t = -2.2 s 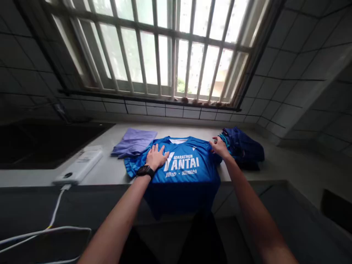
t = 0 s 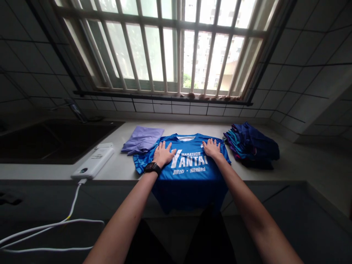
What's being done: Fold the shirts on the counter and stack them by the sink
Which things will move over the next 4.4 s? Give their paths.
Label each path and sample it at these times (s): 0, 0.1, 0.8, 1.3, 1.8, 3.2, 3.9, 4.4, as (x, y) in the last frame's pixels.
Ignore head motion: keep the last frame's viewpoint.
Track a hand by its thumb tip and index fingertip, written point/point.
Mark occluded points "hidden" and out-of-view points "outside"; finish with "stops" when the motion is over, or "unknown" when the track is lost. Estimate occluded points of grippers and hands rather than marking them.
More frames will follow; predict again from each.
left hand: (175, 149)/(169, 143) (175, 150)/(170, 143) (144, 157)/(134, 157) (139, 143)/(137, 145) (163, 160)/(160, 153) (176, 152)/(174, 147) (168, 147)/(166, 138) (171, 149)/(168, 144)

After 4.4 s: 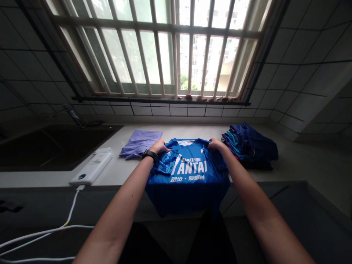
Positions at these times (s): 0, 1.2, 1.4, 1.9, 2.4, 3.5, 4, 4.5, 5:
blue marathon T-shirt: (188, 173) (185, 171) (186, 168) (187, 165) (190, 171) (192, 166) (191, 161) (189, 160) (186, 168)
left hand: (170, 151)/(167, 147) (156, 180)/(164, 178) (159, 168)/(169, 164) (160, 167)/(166, 167) (154, 196)/(152, 201) (181, 174)/(178, 166) (177, 174)/(173, 168) (172, 192)/(180, 175) (159, 190)/(169, 184)
right hand: (208, 149)/(207, 147) (208, 173)/(205, 176) (206, 163)/(201, 163) (209, 164)/(204, 166) (226, 188)/(222, 186) (206, 151)/(202, 146) (191, 154)/(192, 147) (195, 186)/(189, 169) (217, 187)/(202, 184)

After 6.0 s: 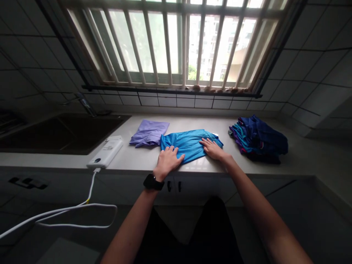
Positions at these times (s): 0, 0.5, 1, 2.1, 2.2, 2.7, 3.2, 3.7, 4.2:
blue marathon T-shirt: (190, 146) (194, 156) (195, 157) (181, 162) (177, 156) (148, 129) stops
left hand: (184, 155)/(178, 151) (181, 181)/(187, 165) (174, 164)/(178, 158) (175, 170)/(185, 164) (170, 163)/(179, 159) (145, 138)/(153, 132) (150, 142)/(157, 132) (151, 142)/(155, 133) (182, 156)/(182, 153)
right hand: (204, 147)/(199, 142) (201, 183)/(193, 169) (208, 168)/(199, 159) (191, 152)/(190, 152) (185, 146)/(183, 145) (163, 127)/(163, 120) (159, 145)/(155, 139) (220, 129)/(220, 122) (253, 132)/(254, 136)

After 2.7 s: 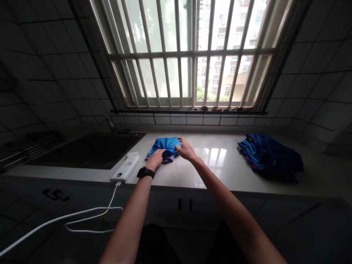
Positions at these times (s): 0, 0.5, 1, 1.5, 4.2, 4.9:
blue marathon T-shirt: (166, 147) (165, 147) (165, 147) (166, 155) stops
navy polo shirt with striped trim: (276, 151) (276, 151) (276, 151) (273, 150) (192, 171) (212, 201)
left hand: (160, 154)/(166, 148) (163, 157)/(170, 148) (164, 158)/(168, 149) (194, 171)/(194, 169) (163, 153)/(156, 147) (167, 163)/(168, 168)
right hand: (176, 144)/(176, 138) (172, 161)/(168, 154) (229, 145)/(229, 138) (264, 148)/(265, 151) (225, 155)/(224, 150) (232, 145)/(233, 149)

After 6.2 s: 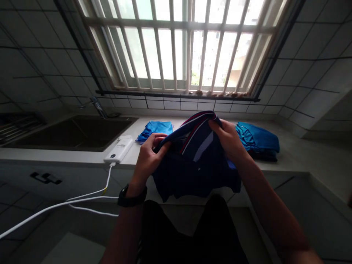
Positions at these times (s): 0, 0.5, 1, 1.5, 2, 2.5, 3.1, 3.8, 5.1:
navy polo shirt with striped trim: (195, 161) (211, 159) (206, 150) (198, 163) (195, 162) stops
left hand: (173, 144)/(168, 136) (176, 131)/(172, 132) (172, 125)/(175, 125) (185, 152)/(185, 147) (194, 145)/(194, 139) (189, 143)/(187, 138) unknown
right hand: (207, 119)/(206, 129) (223, 99)/(220, 106) (225, 95)/(227, 99) (206, 148)/(209, 144) (194, 144)/(194, 138) (224, 157)/(225, 156) (228, 154)/(229, 148) (206, 143)/(207, 140) (193, 139)/(195, 134)

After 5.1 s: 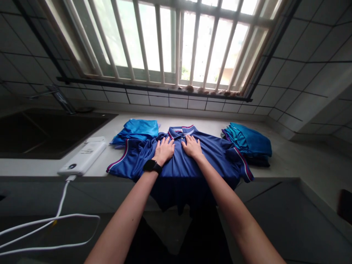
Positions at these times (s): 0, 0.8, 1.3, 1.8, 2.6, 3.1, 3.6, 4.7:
left hand: (173, 145)/(174, 140) (166, 146)/(167, 146) (163, 144)/(166, 145) (163, 144)/(165, 145) (162, 145)/(164, 145) (151, 147)/(153, 141) unknown
right hand: (182, 141)/(185, 136) (217, 143)/(220, 137) (236, 152)/(235, 152) (211, 154)/(208, 151) (198, 147)/(196, 142) (193, 149)/(191, 144) (192, 150)/(192, 143) unknown

